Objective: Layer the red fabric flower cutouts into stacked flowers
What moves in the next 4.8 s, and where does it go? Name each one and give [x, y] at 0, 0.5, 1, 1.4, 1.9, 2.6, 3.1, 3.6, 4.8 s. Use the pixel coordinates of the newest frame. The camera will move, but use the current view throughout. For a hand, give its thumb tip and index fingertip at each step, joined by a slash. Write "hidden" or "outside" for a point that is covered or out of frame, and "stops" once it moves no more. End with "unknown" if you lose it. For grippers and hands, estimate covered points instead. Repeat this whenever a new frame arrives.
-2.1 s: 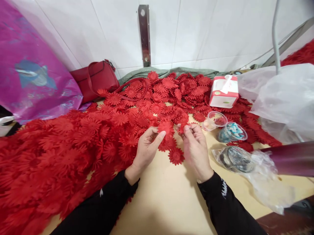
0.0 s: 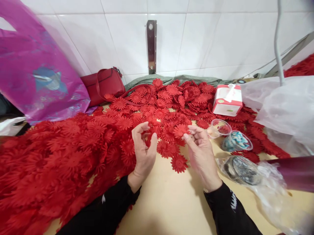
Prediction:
red fabric flower cutout stack: [181, 132] [168, 137] hidden hidden hidden hidden hidden hidden hidden
red fabric flower cutout stack: [179, 163] [179, 163] [180, 158] [162, 140] [156, 140] [160, 142] [161, 141] stops
left hand: [155, 133]/[148, 124] [161, 136]/[160, 135] [150, 139]/[151, 123] [163, 139]/[163, 137] [159, 140]/[154, 145] [161, 141]/[161, 147] [164, 143]/[163, 143] [164, 143]/[162, 144] [162, 141]/[158, 146]
right hand: [184, 134]/[189, 128] [176, 143]/[179, 137] [181, 162]/[179, 160] [160, 144]/[164, 134] [160, 145]/[160, 133] [163, 143]/[158, 138] [166, 141]/[161, 142] [166, 141]/[162, 136] [167, 141]/[162, 143]

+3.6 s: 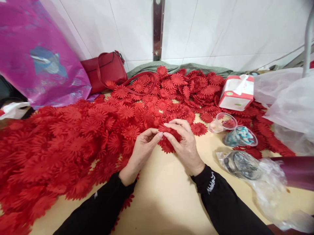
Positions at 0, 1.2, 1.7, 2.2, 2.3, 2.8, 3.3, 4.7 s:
red fabric flower cutout stack: [164, 131] [164, 131] [159, 128] [161, 126] [159, 126] [154, 123] [162, 128] [155, 124]
left hand: [165, 134]/[163, 135] [163, 132]/[159, 136] [158, 130]/[155, 133] [155, 128]/[154, 131] [153, 127]/[153, 129] [149, 126]/[148, 127] [162, 131]/[160, 133] [150, 126]/[152, 123]
right hand: [167, 132]/[164, 127] [168, 133]/[163, 134] [169, 138]/[163, 137] [181, 122]/[186, 119] [180, 122]/[185, 118] [161, 143]/[161, 134] [164, 134]/[164, 132] [176, 126]/[178, 125]

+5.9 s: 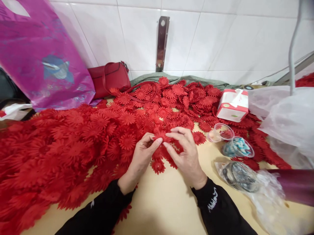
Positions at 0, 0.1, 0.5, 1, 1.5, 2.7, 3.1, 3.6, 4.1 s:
red fabric flower cutout stack: [161, 135] [161, 138] [164, 138] [166, 138] [167, 138] [195, 206] [171, 158] [198, 188] [174, 161]
left hand: [162, 138]/[158, 143] [163, 139]/[158, 144] [159, 137]/[164, 140] [166, 141]/[164, 142] [167, 142]/[166, 145] [187, 205]/[195, 209] [169, 160]/[171, 158] [192, 191]/[195, 188] [170, 163]/[173, 159]
right hand: [168, 141]/[167, 134] [164, 143]/[162, 138] [167, 139]/[166, 139] [171, 136]/[169, 138] [183, 128]/[185, 133] [144, 137]/[142, 133] [158, 123]/[158, 122] [163, 131]/[159, 132] [149, 121]/[149, 120]

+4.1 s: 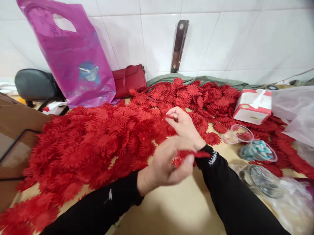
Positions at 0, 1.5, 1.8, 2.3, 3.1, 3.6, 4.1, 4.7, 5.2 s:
red fabric flower cutout stack: [194, 155] [137, 72] [138, 68] [127, 58] [208, 178] [185, 134] [185, 137] [188, 140] [186, 138]
left hand: [190, 157]/[194, 153] [132, 70]/[132, 66] [135, 69]/[134, 65] [125, 59]/[125, 57] [213, 176]/[206, 177] [185, 137]/[179, 140] [188, 138]/[184, 142] [189, 143]/[190, 142] [190, 141]/[186, 140]
right hand: [165, 120]/[165, 119] [168, 124]/[164, 121] [181, 120]/[173, 118] [155, 126]/[152, 131] [213, 118]/[210, 117] [187, 140]/[192, 127] [189, 140]/[188, 138] [194, 137]/[191, 138] [191, 138]/[188, 138]

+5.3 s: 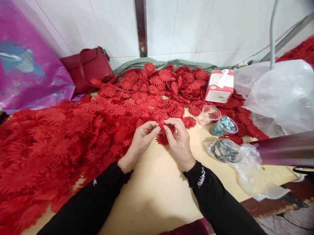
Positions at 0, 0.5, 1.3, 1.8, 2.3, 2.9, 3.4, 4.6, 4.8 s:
red fabric flower cutout stack: [161, 125] [164, 126] [160, 128] [165, 126] [154, 119] hidden hidden hidden hidden
red fabric flower cutout stack: [162, 138] [162, 138] [162, 138] [162, 138] [162, 138] [160, 135] [161, 129] [161, 125] [159, 125]
left hand: [164, 128]/[161, 129] [163, 128]/[160, 130] [159, 124]/[159, 131] [166, 128]/[164, 130] [152, 123]/[149, 122] [145, 126]/[146, 117] [165, 131]/[164, 128] [163, 127]/[162, 128] [162, 127]/[158, 131]
right hand: [167, 126]/[163, 124] [171, 123]/[170, 128] [163, 128]/[163, 127] [169, 123]/[166, 128] [182, 115]/[181, 117] [154, 139]/[156, 132] [163, 129]/[164, 118] [163, 130]/[165, 118] [163, 130]/[160, 122]

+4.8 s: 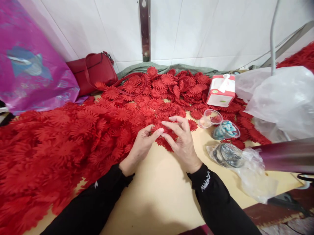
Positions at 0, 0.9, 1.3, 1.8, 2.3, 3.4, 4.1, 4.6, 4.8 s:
red fabric flower cutout stack: [161, 128] [165, 131] [164, 130] [159, 123] [162, 123] [160, 124] [165, 130] [161, 130] [174, 125]
left hand: [164, 130]/[160, 134] [162, 129]/[163, 136] [165, 131]/[163, 136] [156, 126]/[157, 129] [163, 129]/[162, 130] [160, 126]/[160, 136] [161, 131]/[164, 127] [162, 128]/[159, 136] [162, 128]/[164, 132]
right hand: [165, 133]/[162, 125] [169, 128]/[167, 127] [169, 128]/[166, 128] [178, 126]/[178, 124] [166, 129]/[166, 130] [181, 120]/[179, 125] [170, 126]/[166, 132] [162, 133]/[161, 131] [176, 124]/[176, 124]

